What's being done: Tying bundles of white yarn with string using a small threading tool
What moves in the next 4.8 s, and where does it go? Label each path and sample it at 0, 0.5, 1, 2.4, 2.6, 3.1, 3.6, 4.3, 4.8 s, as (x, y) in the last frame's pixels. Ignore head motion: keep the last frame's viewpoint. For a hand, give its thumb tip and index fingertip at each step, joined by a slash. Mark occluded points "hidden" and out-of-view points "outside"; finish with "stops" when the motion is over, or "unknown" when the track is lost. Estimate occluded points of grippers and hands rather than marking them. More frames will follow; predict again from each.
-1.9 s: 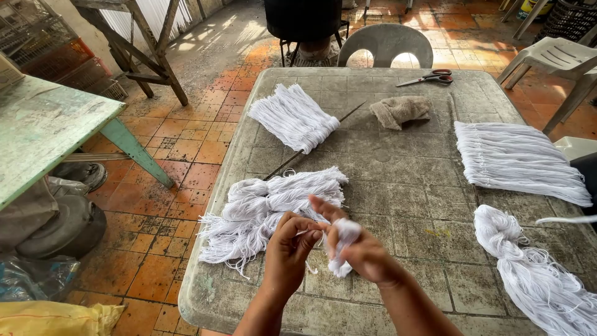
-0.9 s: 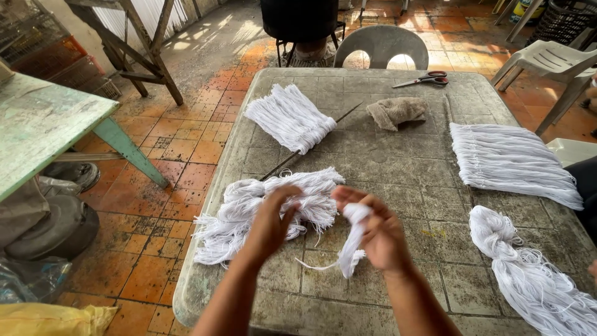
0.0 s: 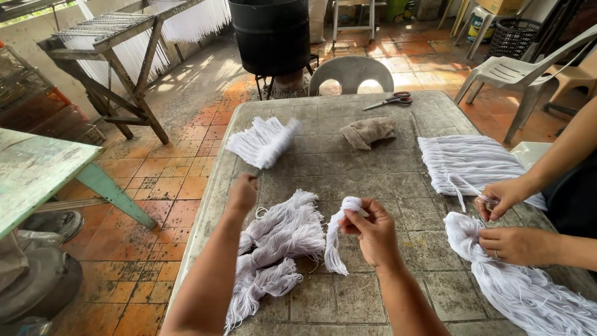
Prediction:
small looped white yarn bundle: (336, 230) (346, 224) (342, 223) (312, 235) (314, 247) hidden hidden hidden hidden
thin rod strung with white yarn: (264, 143) (179, 148) (251, 282) (265, 276) (260, 285) (273, 322) (207, 152) (233, 168) (233, 168)
pair of knotted white yarn hanks: (283, 228) (283, 228) (283, 228) (283, 228) (283, 228) (283, 228) (283, 228) (283, 228) (269, 240)
left hand: (258, 183)/(260, 183) (73, 178)/(81, 173) (156, 320)/(166, 306) (196, 314)/(203, 305) (189, 321)/(194, 316) outside/(247, 335) (160, 130)/(153, 137) (256, 202)/(258, 200) (254, 253)/(245, 249)
right hand: (347, 213)/(350, 209) (371, 203)/(373, 199) (366, 202)/(365, 198) (311, 247)/(315, 251) (328, 237)/(326, 235) outside/(250, 295) (347, 227)/(350, 199) (320, 227)/(324, 203) (264, 324)/(254, 305)

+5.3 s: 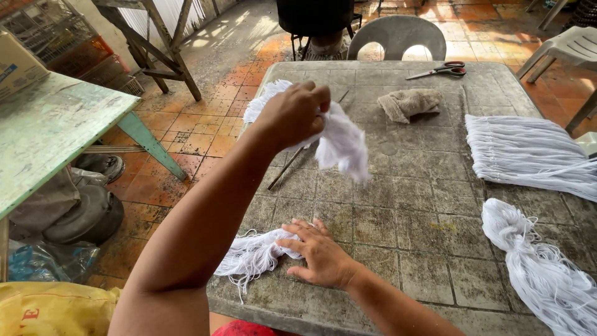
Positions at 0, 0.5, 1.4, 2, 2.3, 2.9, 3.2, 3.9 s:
pair of knotted white yarn hanks: (334, 140) (306, 163) stops
thin white yarn hank: (261, 250) (265, 249) (259, 248) (265, 232) (263, 246) (265, 248) (263, 245) (283, 232)
left hand: (319, 118)/(322, 112) (281, 245)/(275, 214) (263, 253)/(265, 247) (260, 237)/(260, 236) (254, 236)/(255, 234) (258, 226)/(259, 228) (226, 219)/(229, 223) (301, 251)/(295, 253)
right hand: (289, 272)/(275, 242) (303, 250)/(303, 235) (274, 257)/(275, 228) (295, 229)/(286, 225) (285, 246)/(284, 235) (289, 234)/(292, 237) (296, 223)/(295, 228) (311, 208)/(306, 218)

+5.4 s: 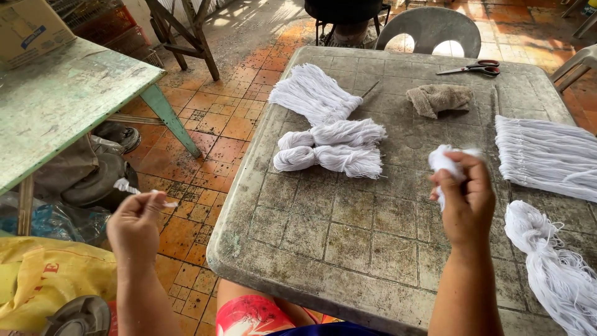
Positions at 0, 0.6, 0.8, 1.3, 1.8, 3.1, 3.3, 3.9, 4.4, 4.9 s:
thin white yarn hank: (446, 170) (291, 214) stops
short white tie string: (140, 191) (314, 221) (312, 190) (306, 185) (333, 207) (340, 210) (360, 216) hidden hidden hidden
left hand: (162, 198)/(161, 203) (310, 223)/(314, 222) (291, 185)/(294, 184) (260, 177)/(265, 178) (330, 215)/(331, 210) (336, 213)/(338, 203) (348, 212)/(359, 195) (427, 250)/(408, 182) (397, 204)/(371, 159) (419, 247)/(426, 201)
right hand: (443, 172)/(447, 161) (306, 236)/(300, 213) (337, 209)/(332, 207) (351, 193)/(353, 196) (338, 203)/(336, 208) (352, 188)/(325, 182) (360, 191)/(330, 182) (411, 189)/(382, 160) (373, 205)/(337, 178) (365, 194)/(329, 187)

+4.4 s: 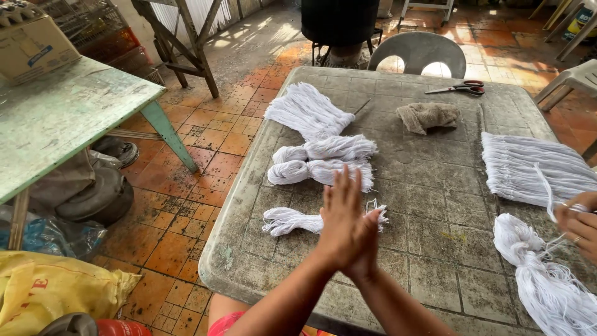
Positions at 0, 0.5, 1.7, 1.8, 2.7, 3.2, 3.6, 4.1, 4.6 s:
short white tie string: hidden hidden (344, 202) (348, 211) hidden hidden (357, 222) hidden hidden
left hand: (384, 213)/(360, 171) (407, 256)/(414, 211) (342, 208)/(336, 183) (349, 207)/(351, 195) (378, 207)/(371, 169) (386, 247)/(396, 200) (342, 246)/(354, 223) (325, 251)/(332, 236) (219, 249)/(222, 237)
right hand: (362, 215)/(328, 189) (356, 204)/(320, 197) (344, 203)/(346, 181) (341, 210)/(345, 195) (365, 198)/(321, 190) (343, 211)/(305, 204) (371, 200)/(332, 187) (351, 208)/(310, 200) (336, 216)/(309, 207)

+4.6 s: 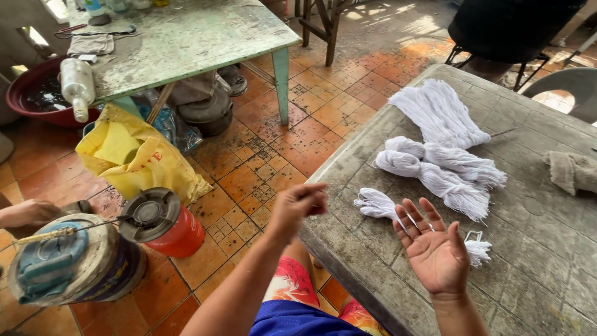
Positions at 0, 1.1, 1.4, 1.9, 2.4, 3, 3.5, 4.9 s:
long white yarn strand: hidden hidden hidden hidden (375, 179) (403, 229) (412, 227) (393, 222)
left hand: (321, 197)/(326, 188) (133, 160)/(134, 162) (205, 163)/(203, 162) (355, 186)/(354, 186) (365, 173)/(362, 175) (398, 228)/(393, 224) (385, 228)/(378, 232) (348, 216)/(344, 214)
right hand: (454, 224)/(422, 202) (458, 223)/(445, 203) (473, 221)/(457, 199) outside/(560, 209) (395, 233)/(402, 219) (393, 238)/(395, 211) (451, 219)/(444, 226) (471, 220)/(466, 224)

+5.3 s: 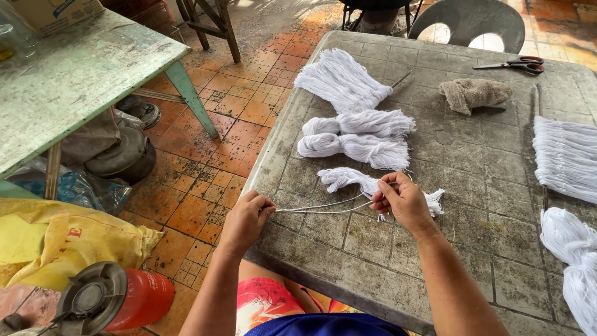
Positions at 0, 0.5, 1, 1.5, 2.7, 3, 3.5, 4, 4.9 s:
long white yarn strand: (322, 207) (328, 183) (305, 210) (303, 215) (360, 200) (369, 197) (384, 199) (382, 183) hidden
left hand: (275, 208)/(271, 210) (255, 195)/(253, 198) (364, 204)/(368, 190) (366, 213)/(366, 210) (359, 201)/(356, 202) (360, 201)/(359, 198) (347, 206)/(346, 206) (327, 174)/(327, 171) (287, 150)/(291, 156)
right hand: (381, 183)/(381, 184) (403, 174)/(402, 176) (358, 202)/(357, 201) (360, 203)/(350, 206) (367, 198)/(365, 200) (386, 188)/(378, 200) (455, 176)/(452, 150) (370, 189)/(374, 166) (351, 201)/(355, 186)

